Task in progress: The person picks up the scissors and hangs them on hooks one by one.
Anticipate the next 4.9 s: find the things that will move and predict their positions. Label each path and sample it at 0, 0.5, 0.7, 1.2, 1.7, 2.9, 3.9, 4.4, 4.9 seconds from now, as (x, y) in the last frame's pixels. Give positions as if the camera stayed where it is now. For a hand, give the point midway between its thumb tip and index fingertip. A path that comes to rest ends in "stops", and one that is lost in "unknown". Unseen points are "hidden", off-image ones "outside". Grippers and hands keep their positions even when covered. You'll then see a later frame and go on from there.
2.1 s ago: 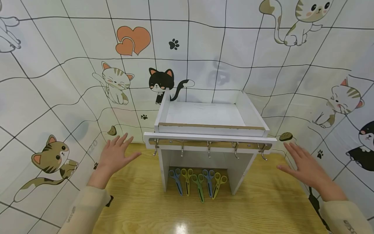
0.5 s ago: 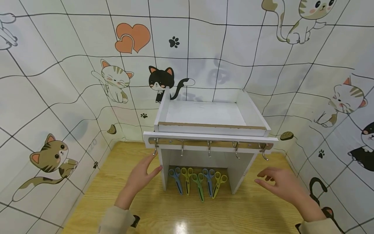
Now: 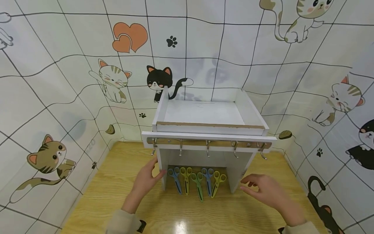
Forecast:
yellow scissors: (218, 182) (218, 182) (218, 182) (218, 182) (217, 181) (219, 182) (214, 185) (223, 182) (236, 177)
right hand: (243, 186) (226, 191) (221, 190) (216, 187) (217, 188) (223, 193) (224, 194) (232, 192) (245, 186)

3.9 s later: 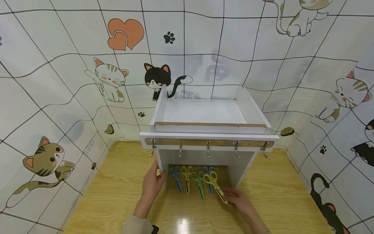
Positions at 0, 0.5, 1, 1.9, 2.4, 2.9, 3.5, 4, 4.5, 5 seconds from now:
yellow scissors: (215, 185) (224, 181) (237, 177) (261, 167) (259, 165) stops
right hand: (226, 193) (233, 191) (246, 186) (269, 175) (265, 174) (263, 176) (252, 179) (239, 181) (222, 185) (215, 187)

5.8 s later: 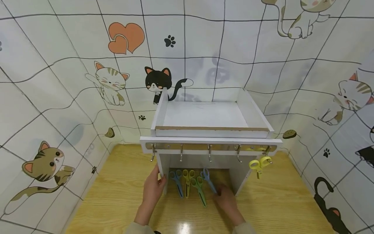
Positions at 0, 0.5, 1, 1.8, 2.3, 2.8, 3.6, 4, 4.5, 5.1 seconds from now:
blue scissors: (209, 180) (211, 181) (213, 177) (231, 178) (238, 175) (237, 170) (233, 167) stops
right hand: (219, 195) (224, 195) (229, 190) (246, 188) (251, 186) (247, 183) (232, 184) (216, 188) (206, 195) (204, 198)

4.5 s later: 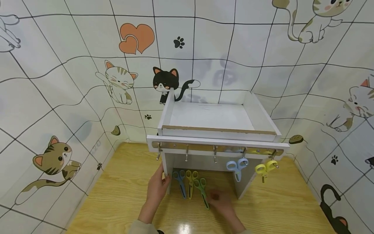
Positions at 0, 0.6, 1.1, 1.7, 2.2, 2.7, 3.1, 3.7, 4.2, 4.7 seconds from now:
green scissors: (202, 190) (202, 190) (202, 189) (203, 191) (203, 190) (203, 183) (204, 182) (207, 177) (209, 173) (212, 170)
right hand: (210, 197) (207, 200) (210, 203) (213, 201) (215, 202) (217, 197) (218, 194) (220, 187) (222, 182) (225, 181)

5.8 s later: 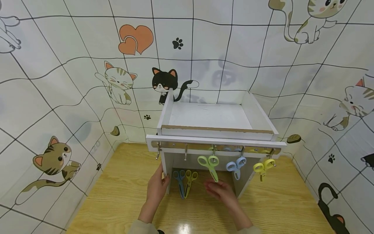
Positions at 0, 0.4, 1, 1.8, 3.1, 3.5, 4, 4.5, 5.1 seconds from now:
yellow scissors: (189, 181) (189, 181) (189, 181) (190, 180) (191, 178) (187, 176) (184, 174) (185, 168) (183, 165)
right hand: (209, 184) (203, 187) (193, 193) (197, 195) (202, 191) (199, 187) (196, 184) (196, 180) (193, 180)

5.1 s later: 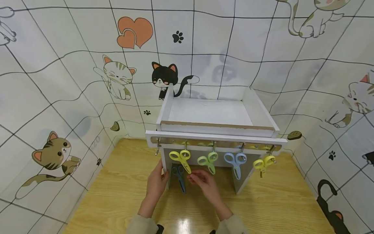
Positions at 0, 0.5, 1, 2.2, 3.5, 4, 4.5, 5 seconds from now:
blue scissors: (180, 177) (180, 177) (180, 177) (180, 176) (182, 184) (169, 180) (162, 171) (164, 164)
right hand: (193, 176) (187, 179) (182, 186) (191, 190) (201, 189) (189, 184) (183, 175) (184, 173)

